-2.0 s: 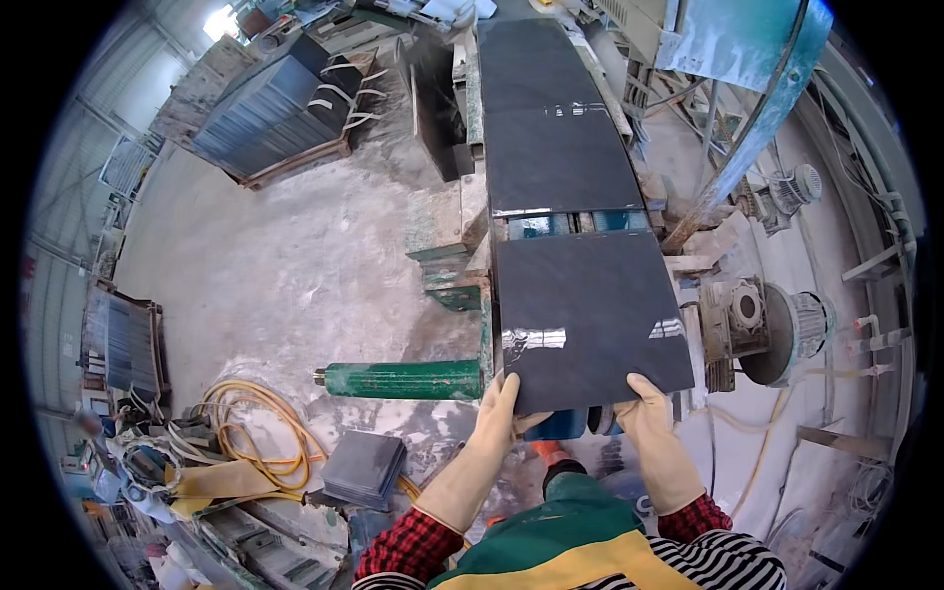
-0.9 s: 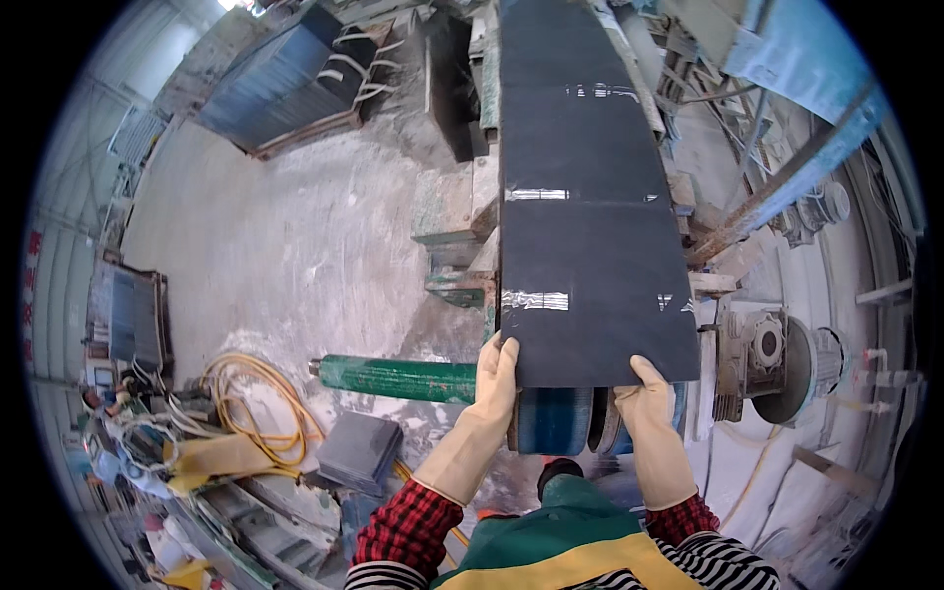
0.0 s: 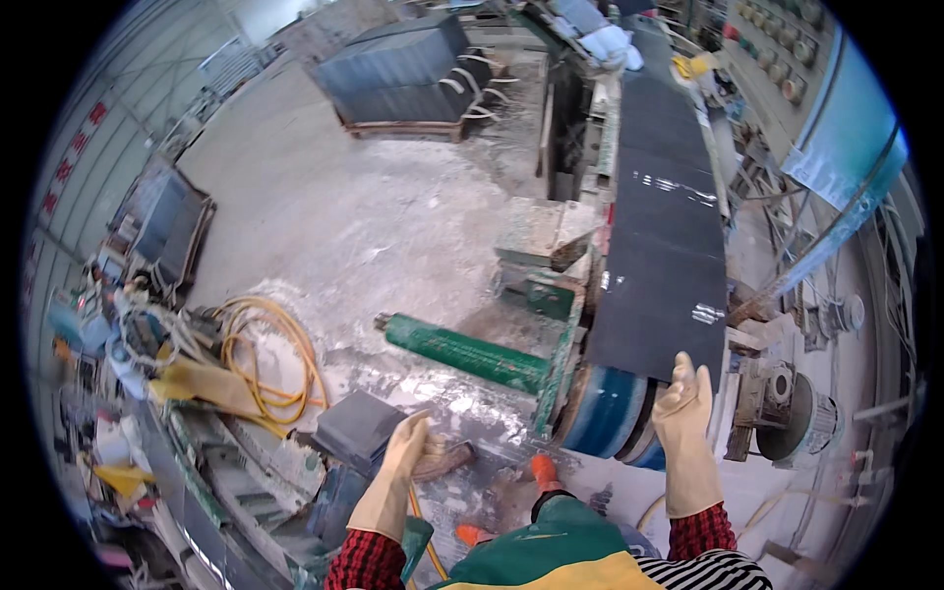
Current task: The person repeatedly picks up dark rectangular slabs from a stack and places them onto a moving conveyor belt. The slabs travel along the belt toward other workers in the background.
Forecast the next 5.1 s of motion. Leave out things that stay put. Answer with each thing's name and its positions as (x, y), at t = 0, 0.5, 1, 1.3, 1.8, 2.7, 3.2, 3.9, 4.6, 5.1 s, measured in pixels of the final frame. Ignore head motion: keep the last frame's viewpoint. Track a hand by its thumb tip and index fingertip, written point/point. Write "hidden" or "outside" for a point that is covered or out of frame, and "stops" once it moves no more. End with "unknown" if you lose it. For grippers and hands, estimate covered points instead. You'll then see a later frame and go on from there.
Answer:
left hand: (424, 420)/(428, 413) (290, 561)/(281, 553) (295, 588)/(276, 586) (273, 567)/(256, 565) (255, 550)/(243, 555) outside outside outside outside outside
right hand: (698, 366)/(676, 357) (457, 381)/(433, 386) (354, 436)/(343, 441) (376, 425)/(365, 427) (379, 401)/(373, 408) (404, 477)/(409, 479) (396, 487)/(406, 492) (403, 491)/(414, 496) (403, 494)/(414, 499) (400, 500)/(411, 498)

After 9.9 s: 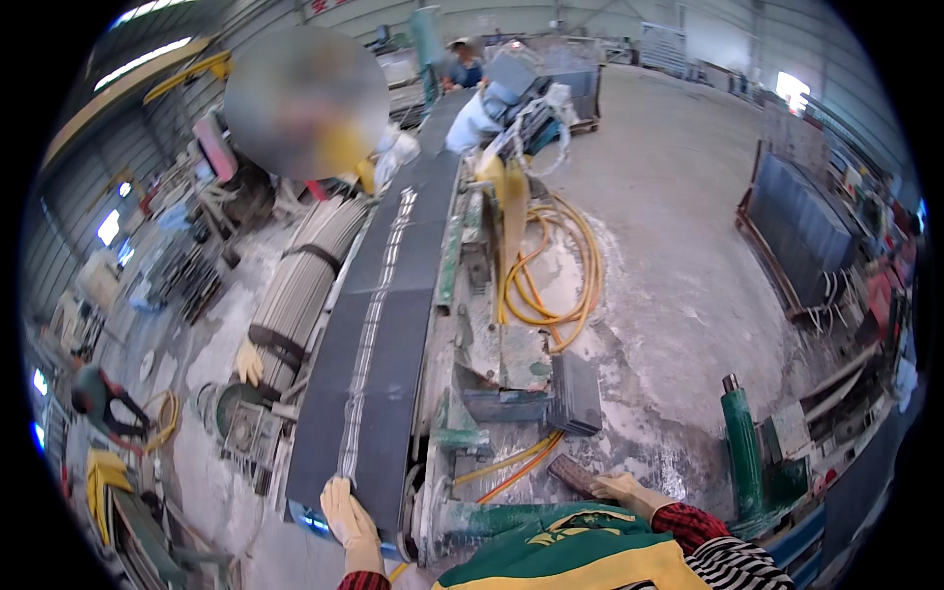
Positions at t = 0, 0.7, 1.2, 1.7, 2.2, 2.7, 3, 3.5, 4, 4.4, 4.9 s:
dark rectangular stone slab: (351, 453) (354, 462) (328, 455) (356, 468) (763, 514) (809, 569) (813, 564) (823, 550) (828, 548) (833, 530) (833, 530)
left hand: (350, 496)/(345, 483) (312, 504)/(329, 501) (309, 476)/(315, 461) (309, 532)/(333, 491) (692, 490)/(690, 484) (792, 529)/(787, 521) (802, 525)/(797, 519) (808, 513)/(804, 506) (803, 500)/(798, 493) (725, 453)/(715, 447) (489, 418)/(480, 401)
right hand: (596, 476)/(592, 479) (603, 472)/(600, 471) (608, 473)/(604, 472) (561, 485)/(542, 473) (730, 575)/(727, 559) outside outside outside/(777, 589) outside (817, 567)/(820, 551) (705, 476)/(691, 470)

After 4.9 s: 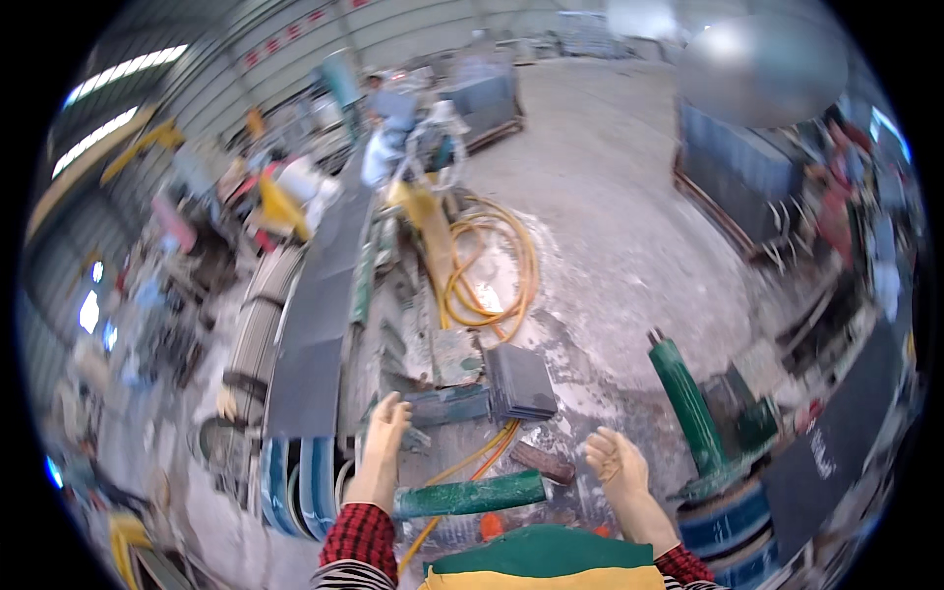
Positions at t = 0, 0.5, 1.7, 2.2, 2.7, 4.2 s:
left hand: (402, 406)/(396, 394) (342, 424)/(327, 406) (348, 429)/(339, 410) (306, 433)/(295, 423) (312, 432)/(300, 422) (310, 442)/(298, 432)
right hand: (620, 432)/(606, 429) (483, 419)/(476, 421) (509, 417)/(505, 421) (561, 440)/(557, 446) (546, 446)/(543, 452) (535, 448)/(536, 456)

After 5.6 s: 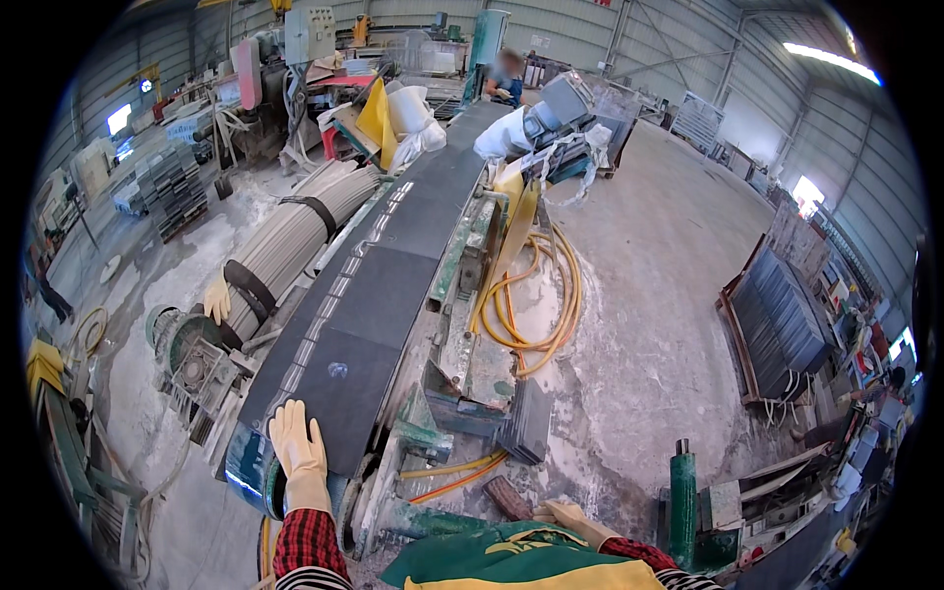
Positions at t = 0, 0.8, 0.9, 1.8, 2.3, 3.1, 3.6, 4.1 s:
left hand: (311, 423)/(299, 403) (306, 431)/(295, 411) (306, 432)/(295, 412) (301, 440)/(291, 421) unknown
right hand: (544, 502)/(538, 508) (544, 503)/(541, 508) (544, 503)/(542, 508) (543, 498)/(531, 501) (540, 502)/(539, 507) (545, 486)/(536, 489) stops

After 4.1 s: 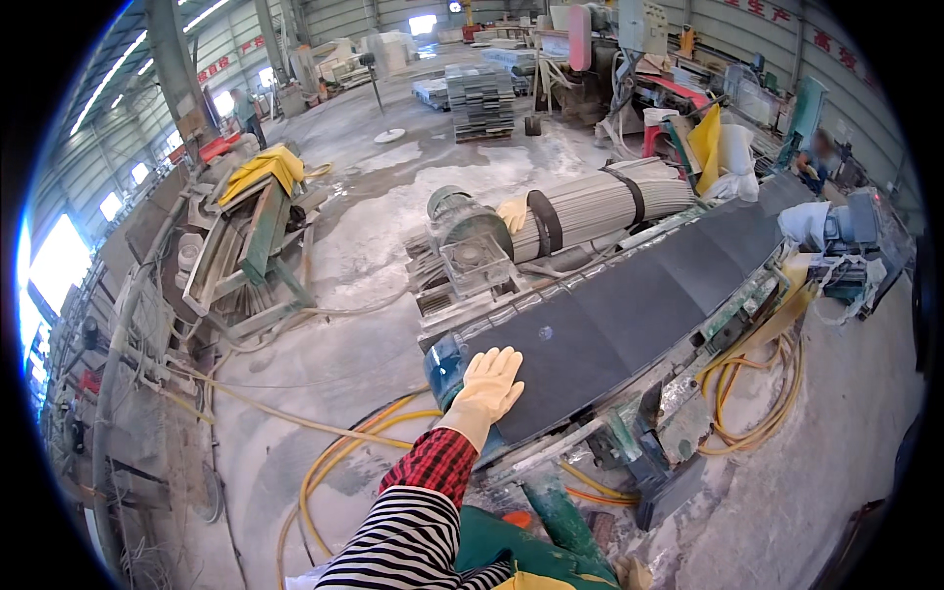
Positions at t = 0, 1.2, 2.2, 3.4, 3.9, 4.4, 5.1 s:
dark rectangular stone slab: (528, 369) (515, 369) (565, 362) hidden hidden hidden hidden
left hand: (520, 384)/(517, 355) (466, 372)/(465, 372) (494, 368)/(520, 363) unknown
right hand: (637, 548)/(631, 546) (634, 560)/(631, 558) (642, 532)/(636, 516) outside unknown

